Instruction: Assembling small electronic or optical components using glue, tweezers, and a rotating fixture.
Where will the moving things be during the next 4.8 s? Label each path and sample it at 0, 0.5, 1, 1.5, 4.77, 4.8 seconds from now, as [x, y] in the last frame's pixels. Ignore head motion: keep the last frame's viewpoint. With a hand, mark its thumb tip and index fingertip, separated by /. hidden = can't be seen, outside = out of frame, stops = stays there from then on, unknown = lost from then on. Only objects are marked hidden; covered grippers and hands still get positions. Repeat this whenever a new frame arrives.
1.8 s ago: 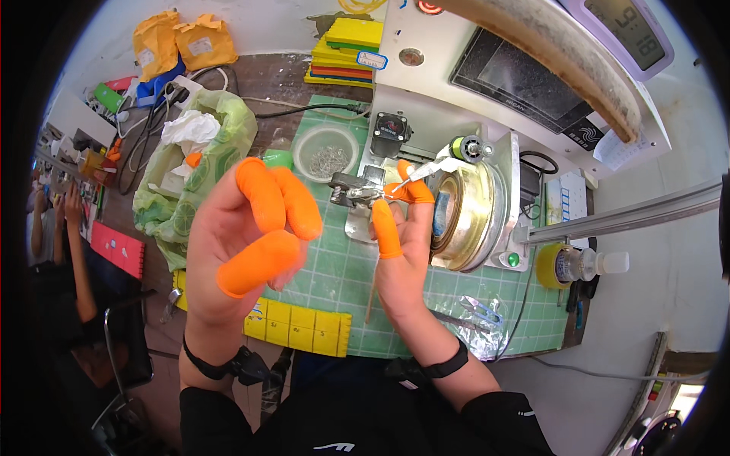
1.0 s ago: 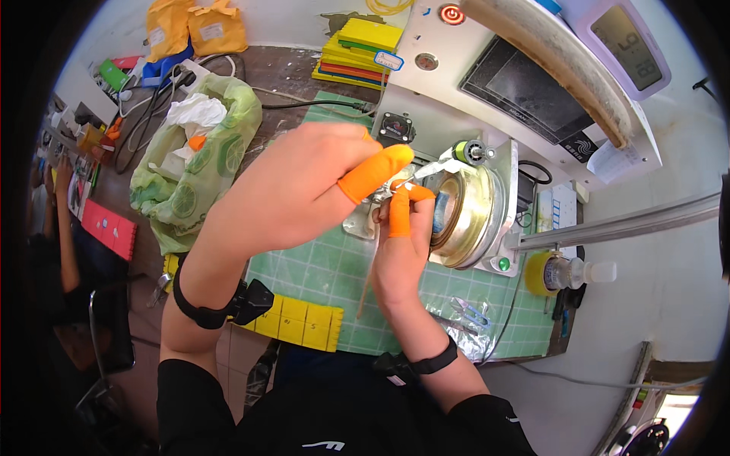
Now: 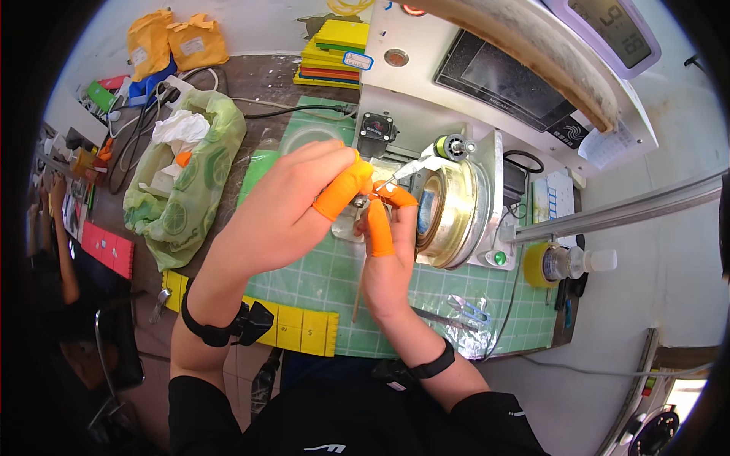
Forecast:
left hand: [353, 179]/[348, 181] [379, 151]/[376, 150] [415, 136]/[441, 128] [365, 173]/[367, 164] [353, 298]/[356, 292] [352, 298]/[355, 293]
right hand: [374, 205]/[375, 186] [381, 200]/[376, 190] [381, 177]/[380, 165] [384, 172]/[386, 158] [370, 319]/[377, 284] [367, 318]/[376, 282]

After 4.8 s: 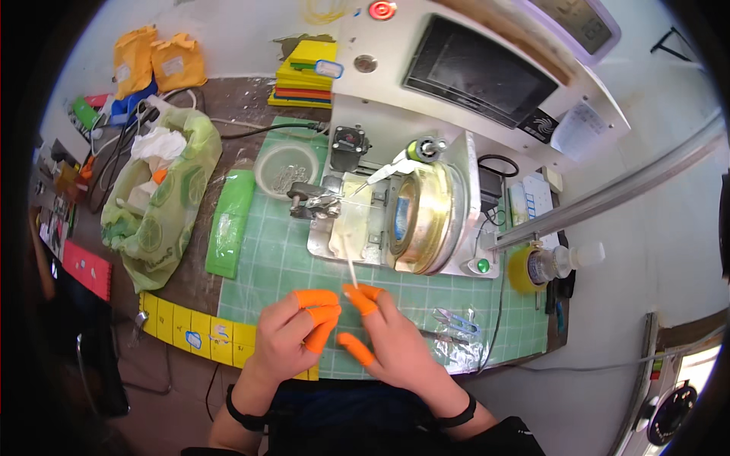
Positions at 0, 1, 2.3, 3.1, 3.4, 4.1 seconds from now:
left hand: [330, 318]/[333, 311] [293, 225]/[299, 207] [312, 177]/[316, 169] [301, 176]/[303, 169] [299, 178]/[300, 169] [295, 179]/[298, 170]
right hand: [348, 337]/[353, 299] [532, 293]/[515, 285] [529, 285]/[516, 279] unknown

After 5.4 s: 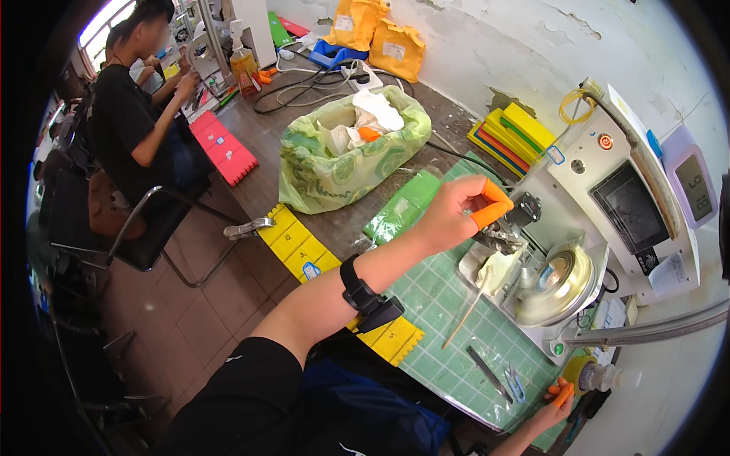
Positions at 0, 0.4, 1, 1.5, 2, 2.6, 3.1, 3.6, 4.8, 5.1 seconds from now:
blue thread snips: [514, 382] [514, 382] [514, 382] [514, 382] [514, 382] [514, 382] [517, 386] [509, 402] [515, 279] [502, 301]
left hand: [500, 211]/[501, 208] [503, 211]/[505, 208] [502, 212]/[504, 209] [503, 212]/[504, 209] [500, 213]/[502, 209] [490, 214]/[496, 208] [496, 236]/[504, 228] [517, 243]/[515, 240] [518, 248]/[518, 244] [518, 240]/[518, 236]
right hand: [571, 386]/[562, 379] [570, 387]/[563, 380] [570, 387]/[563, 380] [570, 385]/[559, 382] [570, 385]/[559, 381] [554, 389]/[547, 386] [509, 393]/[520, 378] [492, 397]/[501, 387] [524, 280]/[509, 271] [515, 307]/[492, 314]

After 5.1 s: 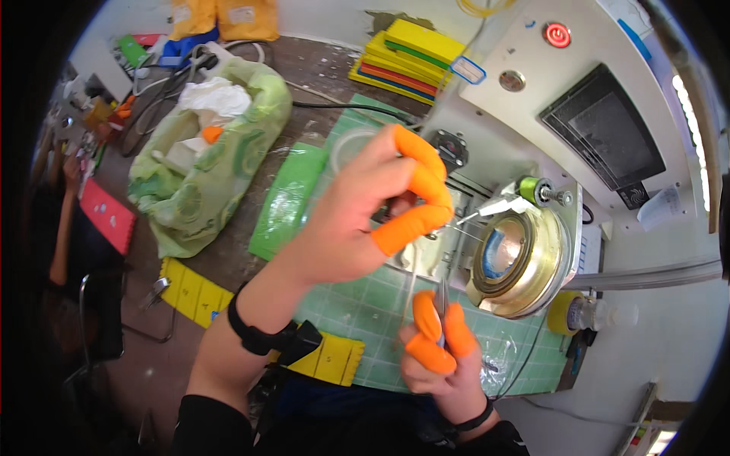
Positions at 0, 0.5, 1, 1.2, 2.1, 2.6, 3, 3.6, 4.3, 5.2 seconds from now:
blue thread snips: [441, 302] [498, 362] [512, 362] [512, 337] [503, 345] stops
left hand: [441, 220]/[439, 213] [331, 171]/[334, 165] [301, 249]/[288, 222] [274, 232]/[268, 208] [413, 216]/[430, 188] [398, 218]/[426, 188] [417, 234]/[444, 209] [465, 230]/[446, 215] [448, 277]/[436, 266] [419, 244]/[415, 232]
right hand: [464, 296]/[433, 322] [514, 353]/[487, 361] [518, 352]/[499, 354] [504, 337]/[507, 327] [453, 240]/[455, 212] [458, 219]/[453, 214] [456, 220]/[454, 215] [470, 221]/[466, 206] [460, 255]/[455, 236] [625, 350]/[639, 346]

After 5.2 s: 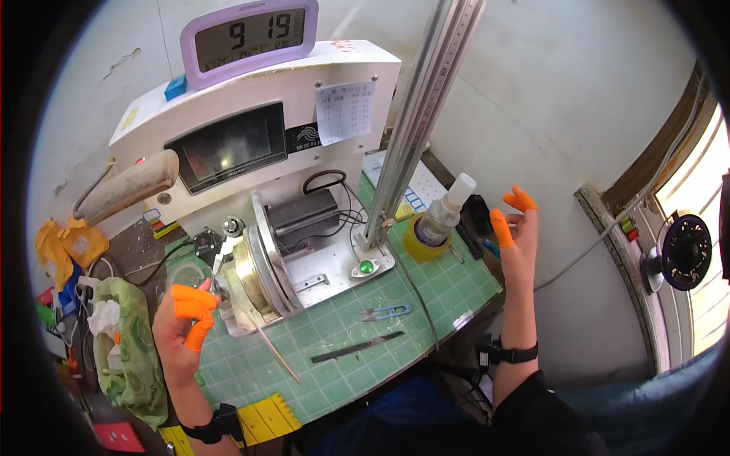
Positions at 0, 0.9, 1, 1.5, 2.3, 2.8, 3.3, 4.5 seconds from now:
small white glue bottle: [460, 190] [261, 258] [231, 275] [220, 276] [208, 282] [510, 197] [468, 182] hidden
left hand: [215, 321]/[208, 317] [237, 330]/[226, 322] [238, 330]/[227, 323] unknown
right hand: [502, 211]/[518, 191] [296, 233]/[295, 185] [254, 261]/[259, 210] [233, 273]/[240, 225] [220, 280]/[230, 237] [538, 185]/[510, 177] [456, 200]/[461, 190] [386, 347]/[381, 337]

